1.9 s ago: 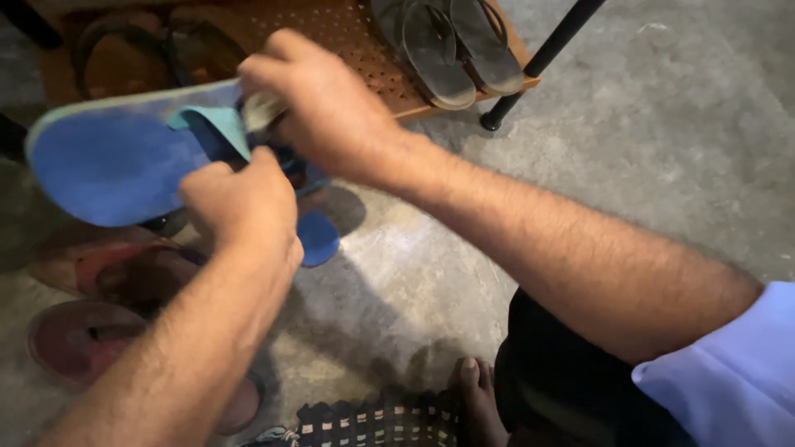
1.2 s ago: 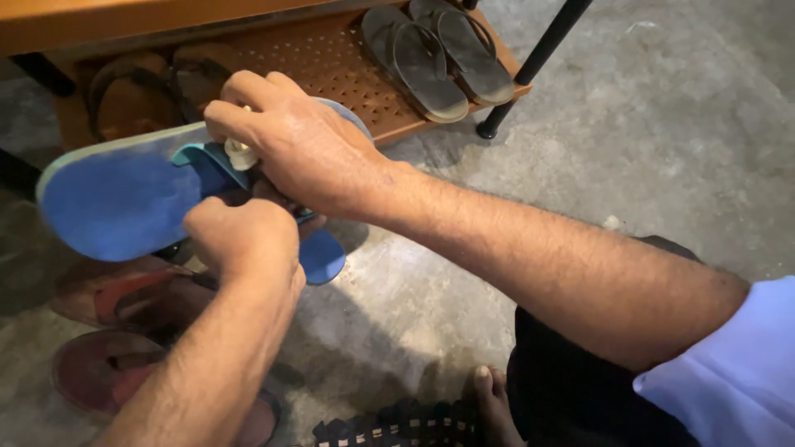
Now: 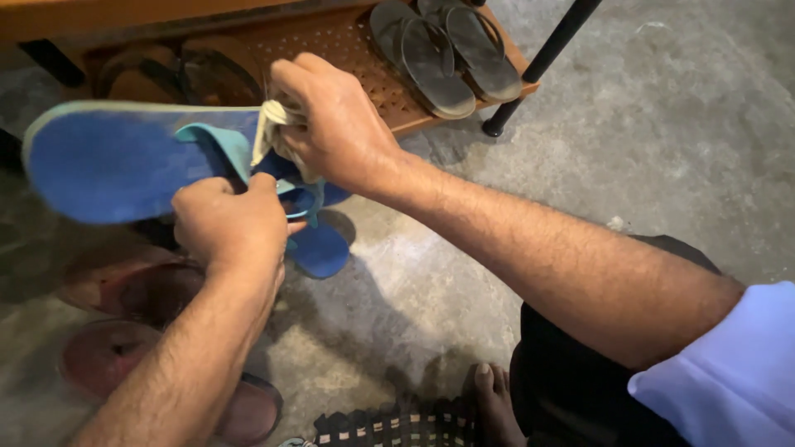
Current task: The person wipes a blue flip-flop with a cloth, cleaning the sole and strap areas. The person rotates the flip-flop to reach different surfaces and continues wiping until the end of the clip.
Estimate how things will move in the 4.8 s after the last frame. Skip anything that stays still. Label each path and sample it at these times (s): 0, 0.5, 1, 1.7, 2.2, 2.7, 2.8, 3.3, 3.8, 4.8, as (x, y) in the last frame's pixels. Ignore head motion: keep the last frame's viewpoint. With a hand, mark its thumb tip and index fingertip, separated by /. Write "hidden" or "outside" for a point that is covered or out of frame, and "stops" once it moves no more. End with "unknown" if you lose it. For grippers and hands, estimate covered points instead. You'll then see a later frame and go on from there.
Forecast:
blue flip-flop with teal straps: (193, 161) (260, 176) (262, 179) (286, 185) (276, 206) (269, 214) (272, 204) (271, 204) (278, 199) (271, 234)
crumpled cream cloth: (276, 130) (263, 124) (289, 114) (311, 93) (305, 111) (263, 130) (254, 125) (281, 132) (298, 103) (338, 116)
left hand: (264, 178)/(270, 199) (296, 201)/(278, 219) (294, 206)/(269, 214) (271, 176)/(245, 136) (244, 171)/(251, 159) (237, 152)/(241, 142) (237, 150)/(240, 139) (245, 154)/(245, 140) (248, 154)/(255, 142) (254, 193)/(261, 175)
right hand: (286, 127)/(284, 92) (257, 119)/(257, 83) (295, 112)/(295, 90) (323, 92)/(318, 52) (315, 104)/(307, 69) (265, 147)/(263, 114) (262, 155)/(259, 133) (293, 146)/(279, 79) (306, 111)/(296, 79) (357, 130)/(357, 102)

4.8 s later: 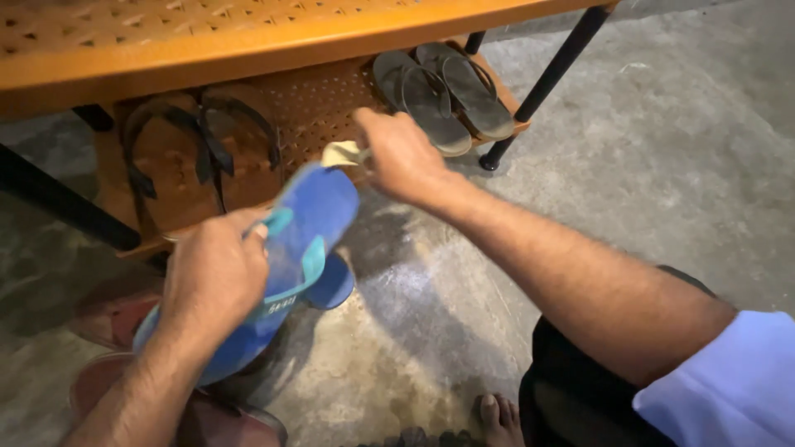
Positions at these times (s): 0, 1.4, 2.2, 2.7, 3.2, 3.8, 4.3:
blue flip-flop with teal straps: (280, 267) (329, 125) (333, 114) (325, 120) (321, 121) (320, 117) (321, 113)
crumpled cream cloth: (344, 154) (384, 194) (367, 198) (357, 205) (358, 208) (360, 202) (350, 221)
left hand: (265, 228)/(271, 210) (311, 199)/(298, 164) (326, 178)/(310, 180) (321, 189)/(310, 192) (320, 192)/(311, 192) (322, 192)/(316, 197) (234, 226)/(237, 235)
right hand: (361, 166)/(362, 141) (362, 163)/(359, 177) (358, 168)/(362, 156) (352, 174)/(352, 165) (356, 177)/(354, 160) (352, 172)/(368, 167) (332, 209)/(335, 206)

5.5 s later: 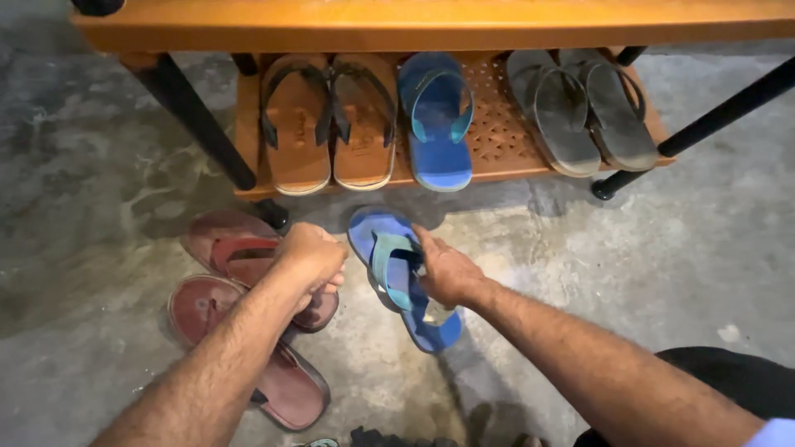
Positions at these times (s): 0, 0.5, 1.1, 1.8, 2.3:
blue flip-flop with teal straps: (402, 278) (385, 290) (341, 211) (348, 238) (323, 238)
crumpled cream cloth: (435, 310) (422, 319) (421, 249) (288, 194) (320, 202)
left hand: (343, 249)/(342, 258) (354, 256)/(330, 260) (314, 180)/(319, 196) (298, 159)/(333, 168) (300, 176)/(330, 188)
right hand: (421, 280)/(413, 224) (399, 300)/(393, 273) (402, 234)/(383, 215) (321, 161)/(324, 162) (338, 306)/(315, 277)

